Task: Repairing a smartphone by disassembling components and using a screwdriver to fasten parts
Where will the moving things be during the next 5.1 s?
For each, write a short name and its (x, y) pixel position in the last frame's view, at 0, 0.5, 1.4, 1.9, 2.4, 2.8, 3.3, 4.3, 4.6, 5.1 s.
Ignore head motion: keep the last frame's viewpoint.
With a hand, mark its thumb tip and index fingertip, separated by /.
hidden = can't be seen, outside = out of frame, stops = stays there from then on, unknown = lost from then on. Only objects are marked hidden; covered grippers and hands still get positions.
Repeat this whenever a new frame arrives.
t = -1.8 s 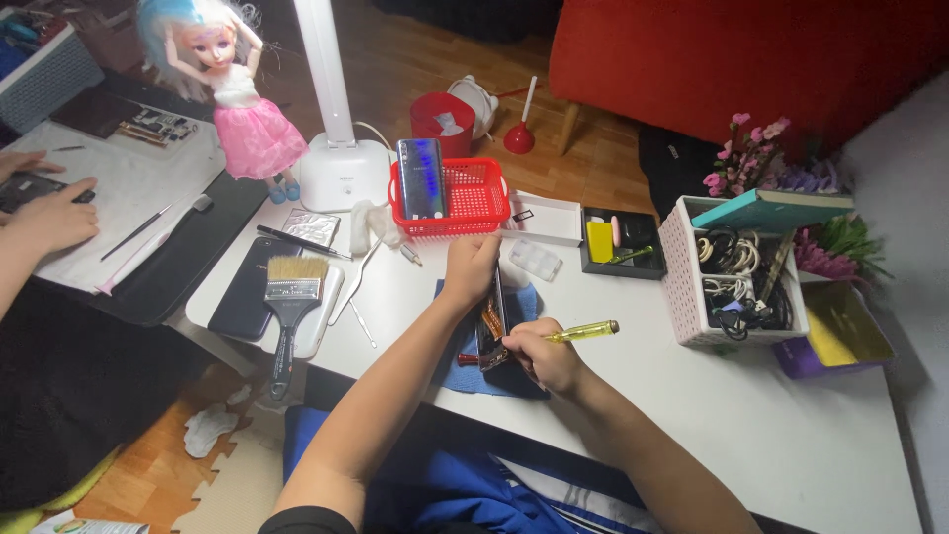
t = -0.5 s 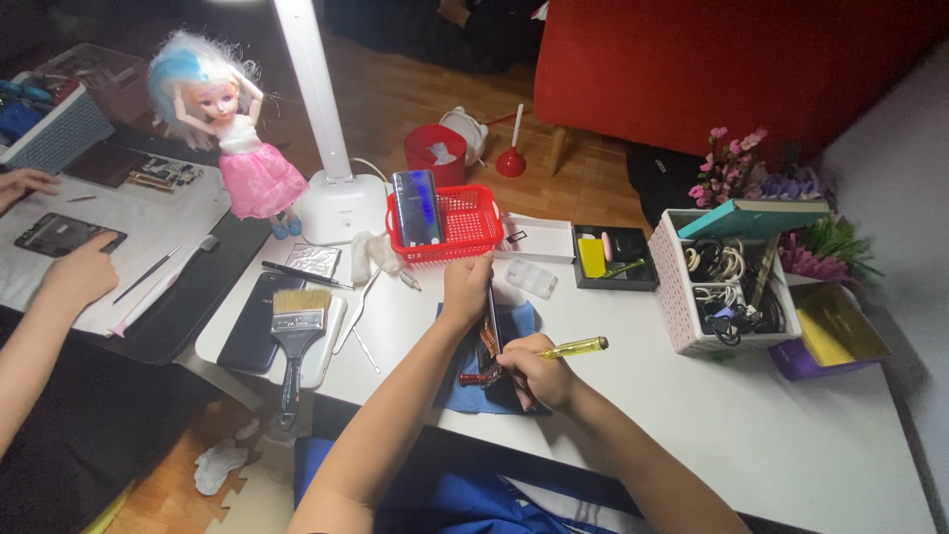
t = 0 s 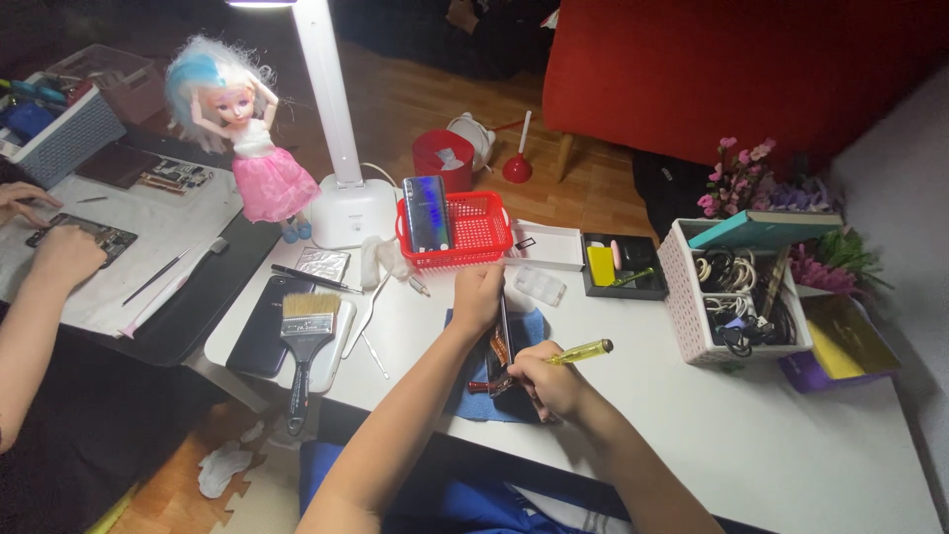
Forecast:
yellow-handled screwdriver: (578, 353) (575, 345) (590, 351) (583, 346) (556, 346) (545, 360) (585, 392) (604, 392) (593, 362) (584, 358)
right hand: (510, 369)/(526, 392) (515, 351)/(519, 376) (548, 334)/(536, 352) (553, 334)/(538, 342) (530, 336)/(525, 347) (524, 344)/(526, 367) (557, 368)/(539, 374) (576, 371)/(556, 380) (563, 353)/(548, 366) (545, 346)/(533, 369)

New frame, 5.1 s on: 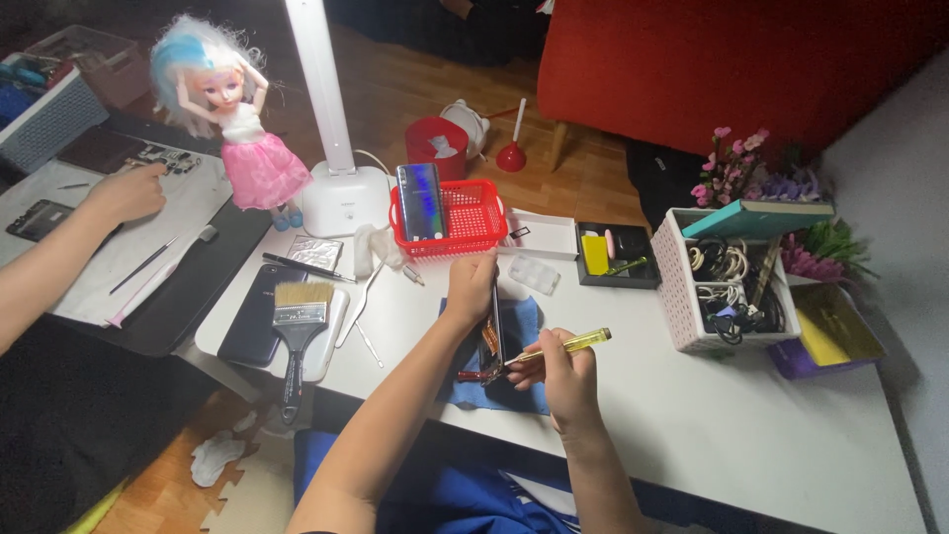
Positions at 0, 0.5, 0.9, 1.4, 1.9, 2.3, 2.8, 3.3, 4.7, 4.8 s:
yellow-handled screwdriver: (578, 343) (559, 336) (540, 330) (588, 343) (583, 370) (577, 333) (562, 334) (553, 322) (587, 320) (607, 314)
opened smartphone with orange ribbon cables: (491, 335) (495, 338) (498, 337) (503, 338) (498, 340) (498, 337) (499, 339) (502, 335) (526, 280) (543, 276)
black smartphone midframe: (498, 329) (503, 330) (506, 330) (511, 333) (507, 333) (507, 330) (508, 332) (509, 328) (526, 280) (543, 276)
left hand: (493, 253)/(491, 284) (495, 252)/(489, 284) (495, 252)/(489, 284) (497, 254)/(490, 284) (499, 255)/(494, 286) (500, 255)/(496, 287) (500, 254)/(494, 286) (497, 252)/(492, 284) (507, 258)/(476, 234) (546, 312)/(521, 240)
right hand: (540, 332)/(528, 354) (533, 327)/(530, 358) (521, 319)/(530, 352) (557, 333)/(546, 357) (554, 345)/(536, 368) (547, 327)/(533, 351) (537, 327)/(525, 356) (525, 320)/(528, 355) (554, 292)/(552, 312) (575, 286)/(571, 307)

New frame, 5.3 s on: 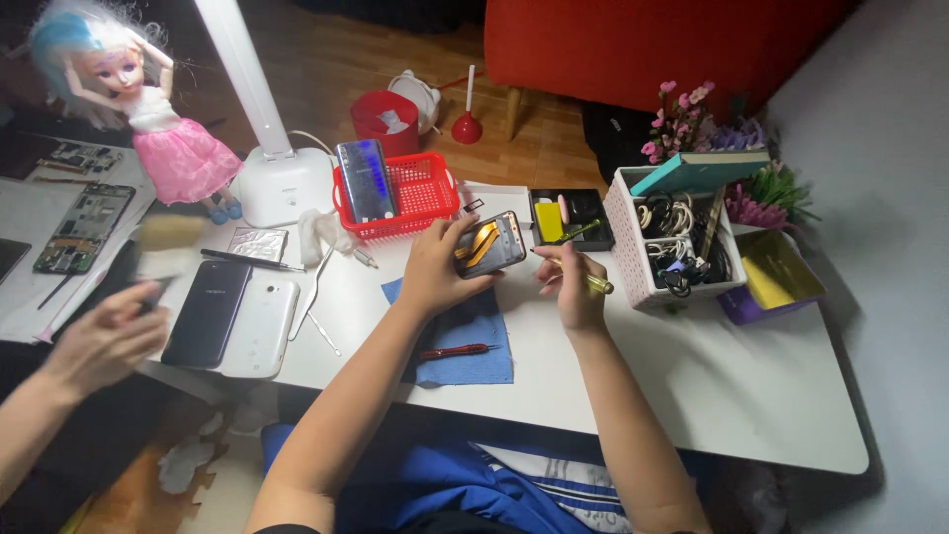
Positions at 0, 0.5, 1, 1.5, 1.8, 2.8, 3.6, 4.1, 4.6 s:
yellow-handled screwdriver: (593, 280) (550, 284) (566, 278) (544, 281) (543, 277) (488, 305) (495, 299) (484, 287) (484, 288)
opened smartphone with orange ribbon cables: (488, 245) (492, 248) (509, 252) (502, 239) (477, 225) (456, 254) (457, 254) (464, 258) (468, 260)
black smartphone midframe: (488, 245) (492, 248) (509, 252) (502, 239) (480, 227) (459, 254) (460, 254) (467, 258) (470, 260)
left hand: (496, 281)/(478, 216) (487, 279)/(483, 218) (506, 275)/(499, 263) (505, 268)/(482, 265) (488, 247)/(463, 228) (464, 223)/(464, 207) (463, 225)/(462, 208) (474, 231)/(471, 210) (480, 235)/(478, 215)
right hand: (569, 243)/(539, 250) (518, 262)/(513, 266) (531, 248)/(525, 255) (513, 262)/(516, 257) (518, 258)/(510, 254) (473, 304)/(461, 292) (486, 295)/(473, 280) (498, 292)/(485, 281) (498, 294)/(485, 282)

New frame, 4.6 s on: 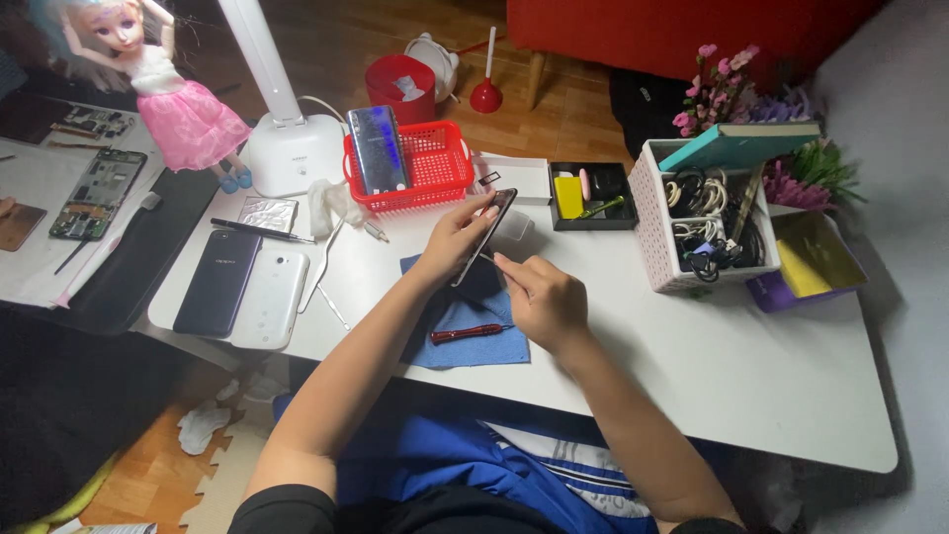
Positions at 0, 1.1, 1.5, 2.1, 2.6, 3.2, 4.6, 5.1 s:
yellow-handled screwdriver: (498, 267) (492, 268) (494, 269) (502, 270) (506, 261) (536, 257) (559, 247) (556, 252)
opened smartphone with orange ribbon cables: (482, 237) (475, 236) (475, 237) (488, 243) (491, 241) (486, 237) (503, 253) (500, 255)
black smartphone midframe: (485, 237) (478, 237) (478, 238) (490, 244) (492, 243) (488, 239) (503, 253) (498, 253)
left hand: (496, 211)/(494, 189) (484, 204)/(490, 190) (484, 205)/(488, 188) (496, 211)/(500, 195) (493, 210)/(496, 192) (486, 211)/(490, 193) (505, 228)/(510, 207) (499, 224)/(510, 203)
right hand: (512, 274)/(499, 261) (505, 274)/(491, 261) (510, 277)/(494, 264) (522, 278)/(504, 265) (526, 269)/(513, 256) (535, 258)/(523, 241) (566, 249)/(554, 237) (555, 244)/(542, 226)

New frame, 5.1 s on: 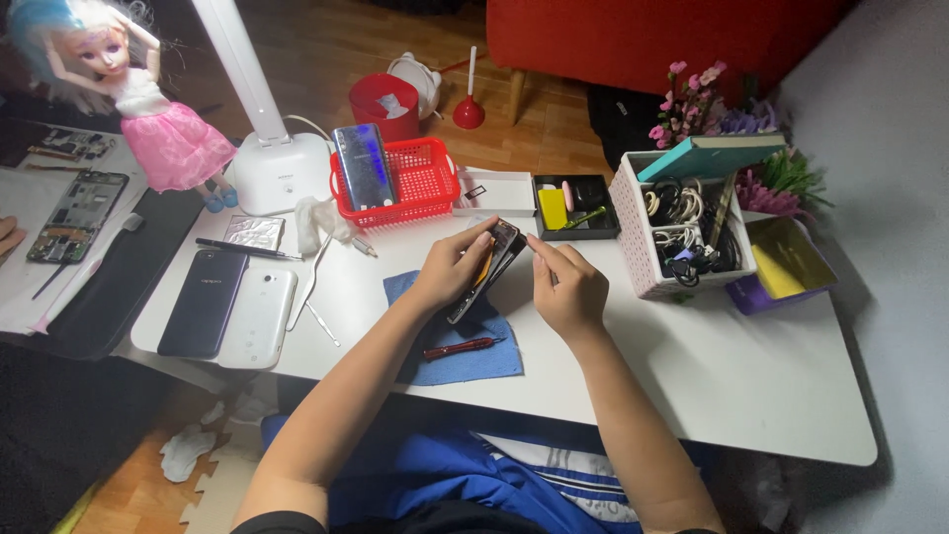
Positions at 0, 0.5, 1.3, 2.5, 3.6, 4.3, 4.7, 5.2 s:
yellow-handled screwdriver: (543, 261) (545, 246) (548, 244) (534, 274) (504, 344) (486, 237) (469, 274) (485, 268)
opened smartphone with orange ribbon cables: (488, 266) (486, 244) (502, 260) (489, 295) (471, 313) stops
black smartphone midframe: (486, 264) (485, 244) (499, 246) (451, 240) (444, 240) (414, 235) (420, 239) (441, 241)
left hand: (486, 235)/(496, 215) (510, 263)/(480, 210) (511, 287)/(477, 222) (450, 221)/(469, 215) (440, 219)/(463, 219) (388, 199)/(448, 207) (395, 213)/(447, 204) (415, 191)/(415, 202)
right hand: (542, 253)/(529, 236) (543, 249)/(538, 234) (542, 247)/(532, 239) (535, 280)/(529, 284) (535, 375)/(505, 327) (485, 247)/(471, 245) (445, 276)/(449, 294) (468, 270)/(474, 285)

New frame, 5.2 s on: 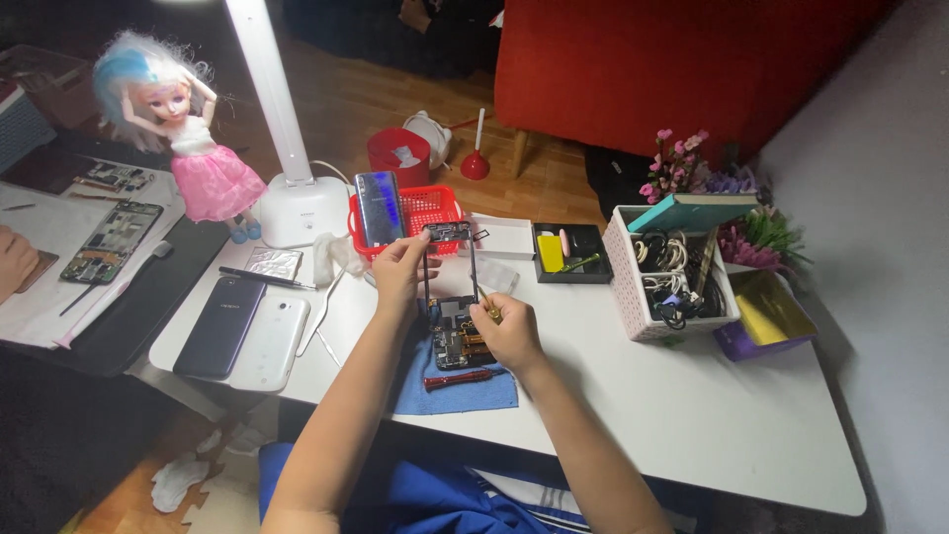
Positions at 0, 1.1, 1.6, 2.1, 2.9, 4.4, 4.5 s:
yellow-handled screwdriver: (489, 306) (629, 365) (522, 336) hidden hidden (519, 329) (521, 330)
opened smartphone with orange ribbon cables: (472, 344) (492, 340) (486, 343) (504, 330) (521, 289) (473, 316) (473, 316)
black smartphone midframe: (451, 277) (590, 338) (596, 322) stops
blue cloth: (455, 372) (463, 363) (458, 366) (457, 358) (464, 343) (493, 358) (493, 358)
red precision screwdriver: (458, 378) (458, 378) (471, 379) (473, 379) (476, 382) (488, 383) (488, 383)
left hand: (428, 233)/(427, 243) (458, 357)/(439, 309) (468, 374)/(434, 315) (472, 379)/(449, 327) (484, 398)/(483, 335) (462, 328)/(453, 316) (462, 329)/(448, 315)
right hand: (474, 307)/(479, 321) (616, 365)/(617, 384) (518, 368)/(506, 314) (523, 374)/(538, 322) (528, 340)/(547, 291) (496, 364)/(497, 299) (499, 364)/(499, 300)

